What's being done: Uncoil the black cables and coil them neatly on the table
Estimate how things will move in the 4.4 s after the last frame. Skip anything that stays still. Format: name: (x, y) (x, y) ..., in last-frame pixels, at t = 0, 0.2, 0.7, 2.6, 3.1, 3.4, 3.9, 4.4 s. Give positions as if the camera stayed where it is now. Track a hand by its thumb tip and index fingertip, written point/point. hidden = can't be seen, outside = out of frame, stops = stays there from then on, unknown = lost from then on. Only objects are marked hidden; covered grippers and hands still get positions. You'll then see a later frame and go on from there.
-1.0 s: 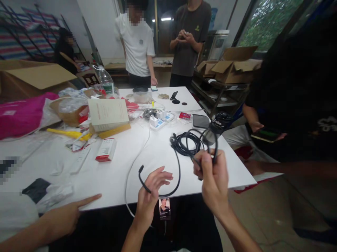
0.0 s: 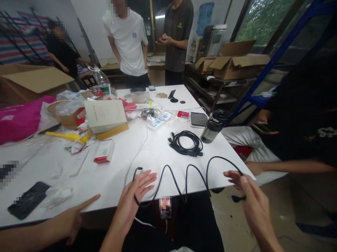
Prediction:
black cable: (187, 178) (176, 181) (166, 176) (163, 165) stops
black cable: hidden hidden hidden (201, 129) (211, 157) (175, 180) (187, 193) (172, 202)
left hand: (139, 174)/(150, 173) (155, 168)/(168, 168) (151, 161)/(159, 163) unknown
right hand: (241, 178)/(229, 173) (198, 186)/(190, 181) (161, 197)/(163, 190) (204, 123)/(203, 128) (229, 155)/(224, 162) (186, 189)/(182, 193) (246, 186)/(233, 184) (205, 200)/(192, 196)

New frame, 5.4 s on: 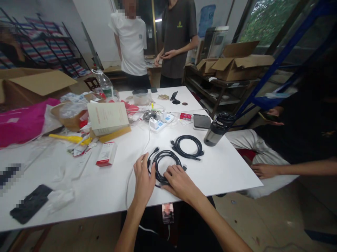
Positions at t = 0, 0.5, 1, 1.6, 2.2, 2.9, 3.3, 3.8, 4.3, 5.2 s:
black cable: (187, 146) (187, 146) (187, 146) (187, 144) (202, 129) (172, 181) (188, 183) (195, 190) (167, 199) (165, 163)
left hand: (154, 166)/(151, 155) (164, 171)/(164, 170) (167, 177)/(162, 176) (170, 181)/(165, 171) (170, 181)/(165, 171) (170, 179)/(174, 173) (131, 180)/(140, 178) (82, 185)/(96, 176) (151, 181)/(156, 190) (160, 166)/(161, 159)
right hand: (162, 187)/(166, 178) (169, 183)/(171, 173) (186, 162)/(186, 148) (188, 157)/(189, 155) (212, 125)/(213, 132) (180, 204)/(175, 187) (240, 187)/(229, 182) (301, 196)/(281, 189) (171, 240)/(157, 223) (160, 186)/(162, 174)

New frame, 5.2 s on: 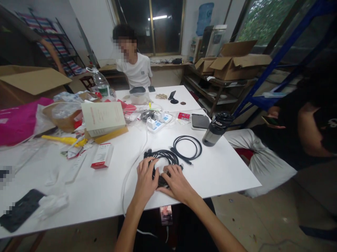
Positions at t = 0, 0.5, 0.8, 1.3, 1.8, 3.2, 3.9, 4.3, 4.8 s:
black cable: (163, 165) (163, 166) (163, 161) (164, 156) (163, 160) (163, 160) hidden hidden hidden
black cable: (187, 148) (192, 150) (200, 162) (213, 171) (183, 195) (163, 203) (163, 156) (165, 155) (165, 154)
left hand: (158, 168)/(159, 161) (163, 177)/(157, 174) (165, 168)/(158, 169) (167, 164)/(162, 162) (180, 200)/(184, 195) (144, 188)/(154, 192) (156, 152)/(154, 153) (158, 157)/(149, 145) (159, 161)/(161, 154)
right hand: (158, 189)/(161, 176) (184, 164)/(190, 161) (189, 172)/(195, 173) (203, 182)/(206, 183) (191, 220)/(183, 206) (182, 239)/(168, 232) (164, 177)/(165, 169) (166, 171)/(166, 163) (173, 168)/(165, 164)

